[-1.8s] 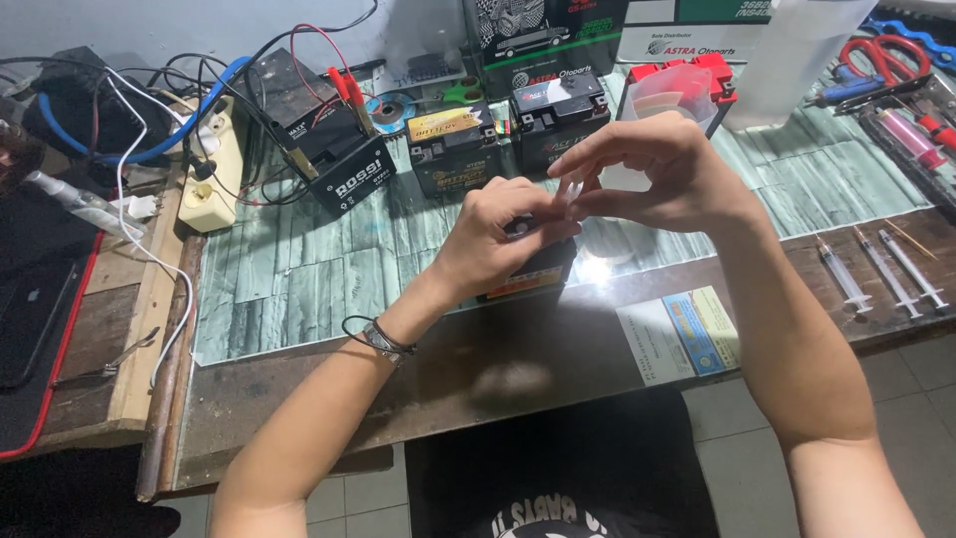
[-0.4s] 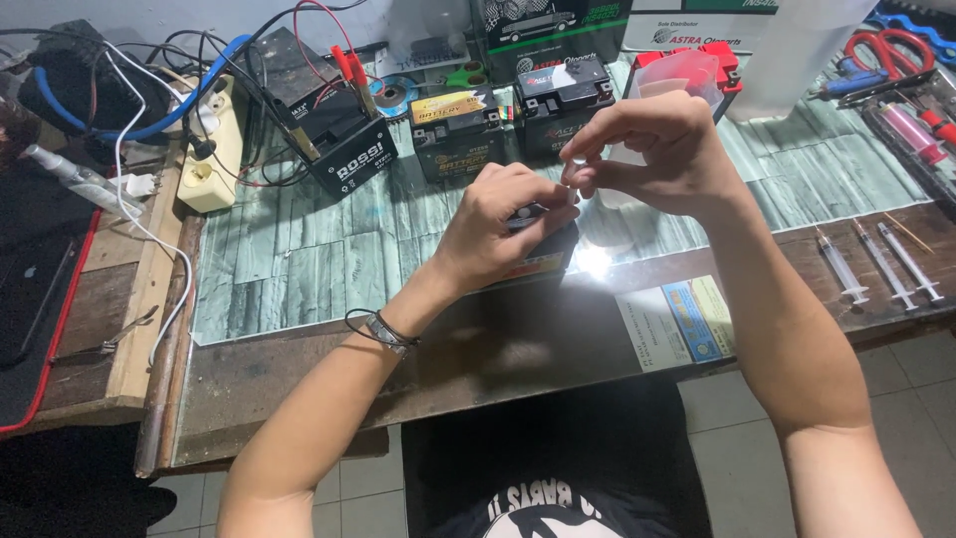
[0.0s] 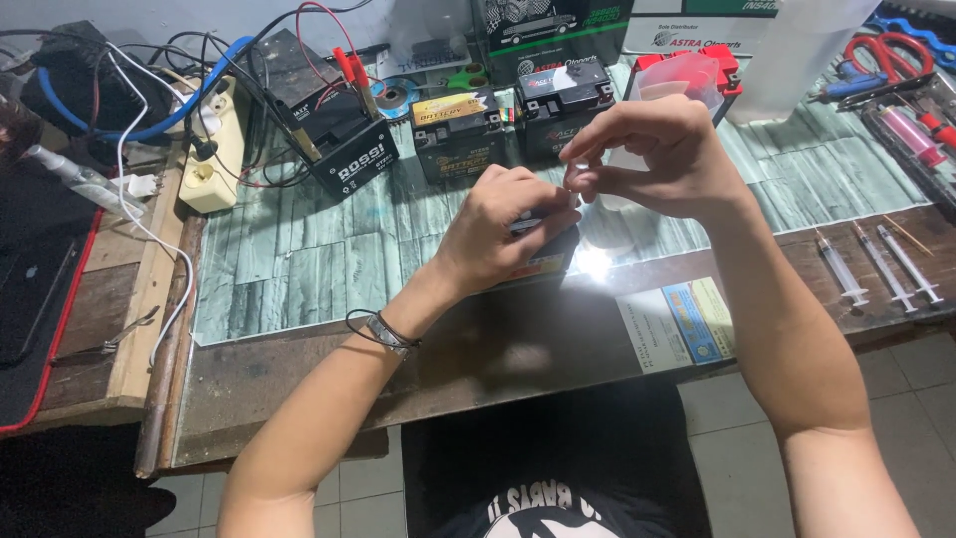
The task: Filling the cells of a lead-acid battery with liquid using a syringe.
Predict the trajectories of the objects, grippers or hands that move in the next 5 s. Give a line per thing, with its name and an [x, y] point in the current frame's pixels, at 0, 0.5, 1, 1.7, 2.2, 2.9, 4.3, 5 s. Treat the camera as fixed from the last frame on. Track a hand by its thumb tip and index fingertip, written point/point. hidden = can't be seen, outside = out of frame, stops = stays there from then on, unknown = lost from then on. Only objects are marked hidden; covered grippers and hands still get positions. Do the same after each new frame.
right hand: [572, 184]/[566, 157] [573, 180]/[571, 166] [568, 180]/[568, 163] [564, 177]/[562, 167] [571, 176]/[576, 150] [579, 180]/[591, 130] [574, 182]/[591, 122] [571, 183]/[595, 108]

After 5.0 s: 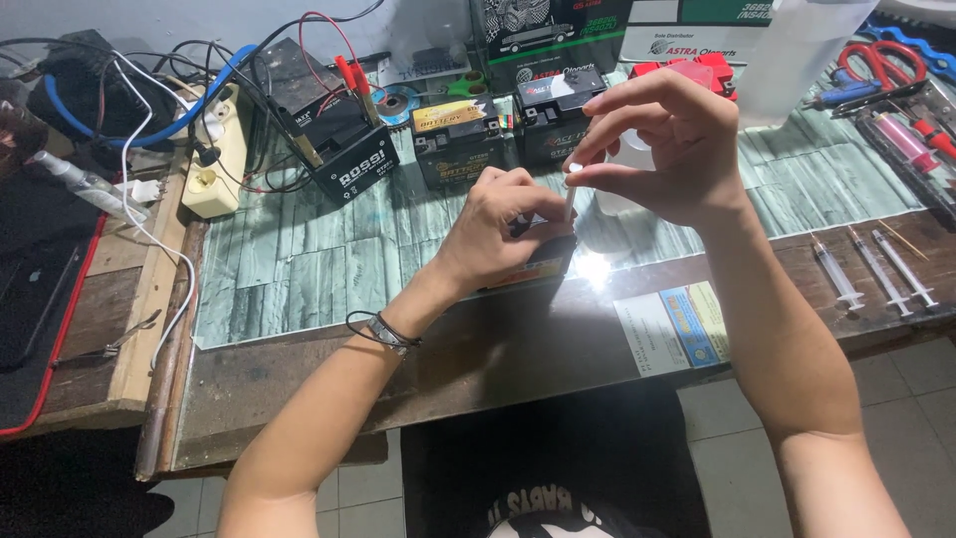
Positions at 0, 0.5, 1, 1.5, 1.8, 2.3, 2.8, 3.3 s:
thin clear syringe with white plunger: [569, 202] [570, 198] [571, 189] [571, 185] [573, 182] [575, 177] [576, 171] [575, 169]
right hand: [569, 187]/[591, 114] [567, 183]/[596, 103] [568, 172]/[602, 87] [568, 163]/[608, 66] [569, 154]/[613, 55] [573, 140]/[621, 38] [575, 126]/[628, 19] [574, 122]/[628, 20]

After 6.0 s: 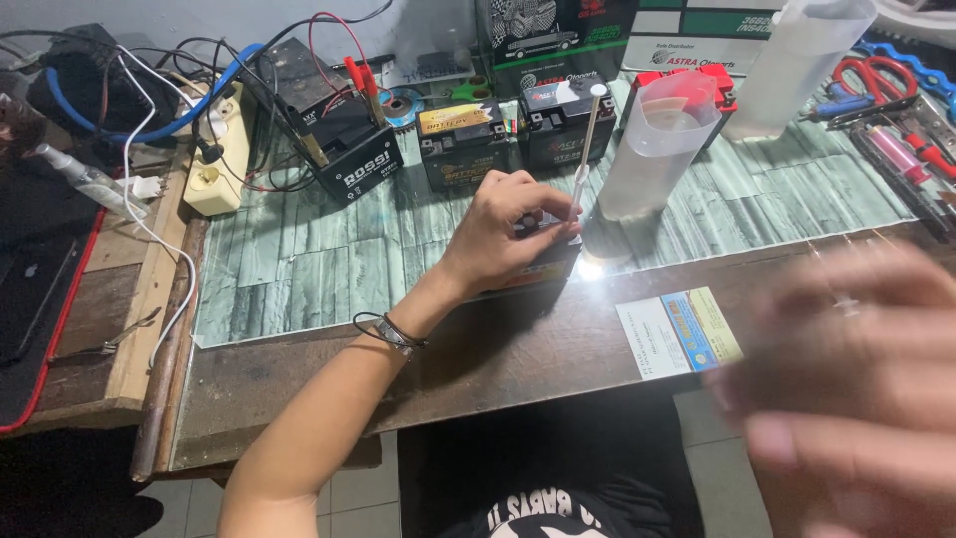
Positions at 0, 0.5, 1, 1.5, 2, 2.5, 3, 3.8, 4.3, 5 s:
thin clear syringe with white plunger: [581, 172] [587, 159] [590, 160] [587, 164] [598, 161] [718, 87] [818, 55] [763, 70] [763, 70] [745, 85]
left hand: [580, 232]/[575, 221] [573, 226]/[574, 218] [574, 230]/[573, 224] [576, 234]/[573, 222] [579, 230]/[576, 203] [522, 172]/[549, 156] [525, 170]/[551, 165] [535, 173]/[556, 170] stops
right hand: outside/[762, 439] [563, 196]/[615, 68] [571, 201]/[621, 77] [569, 202]/[599, 95] [577, 191]/[629, 79] [680, 95]/outside [818, 39]/outside [777, 40]/[880, 18] [768, 41]/[832, 40] [783, 40]/[801, 58]

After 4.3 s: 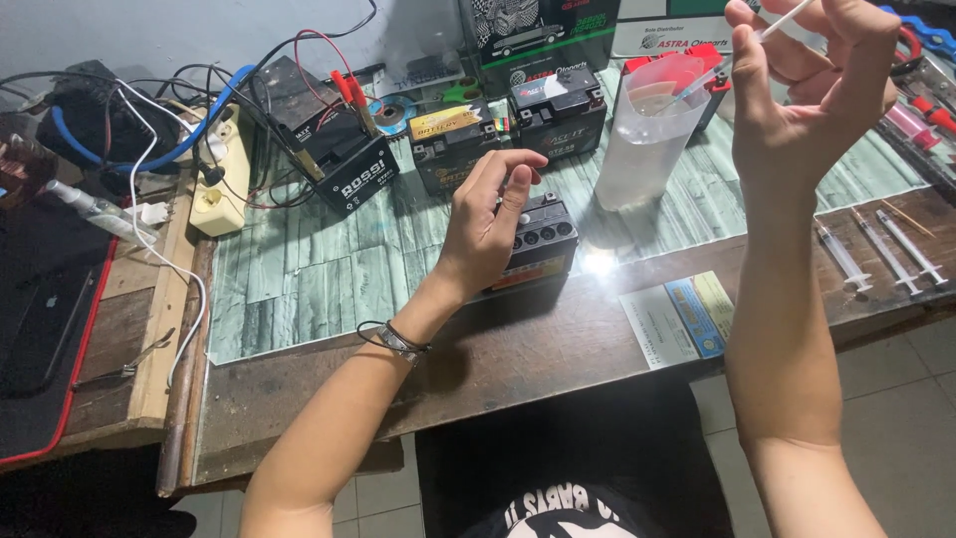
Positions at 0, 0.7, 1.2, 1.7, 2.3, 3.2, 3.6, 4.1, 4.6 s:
thin clear syringe with white plunger: [741, 51] [724, 67] [826, 48] [762, 137] [572, 194] [548, 203] [559, 198] [578, 185] [565, 202]
left hand: [522, 172]/[544, 168] [523, 175]/[543, 171] [517, 175]/[541, 171] [510, 177]/[537, 172] [506, 175]/[535, 174] [505, 173]/[536, 169] [535, 192]/[550, 178] [555, 211]/[551, 193] [565, 219]/[571, 199]
right hand: [744, 21]/[806, 15] [759, 18]/[778, 35] [889, 20]/[945, 35] [817, 74]/[903, 81] [570, 176]/[597, 144] [539, 180]/[549, 149] [558, 170]/[573, 142] [571, 168]/[598, 134] [556, 179]/[569, 153]

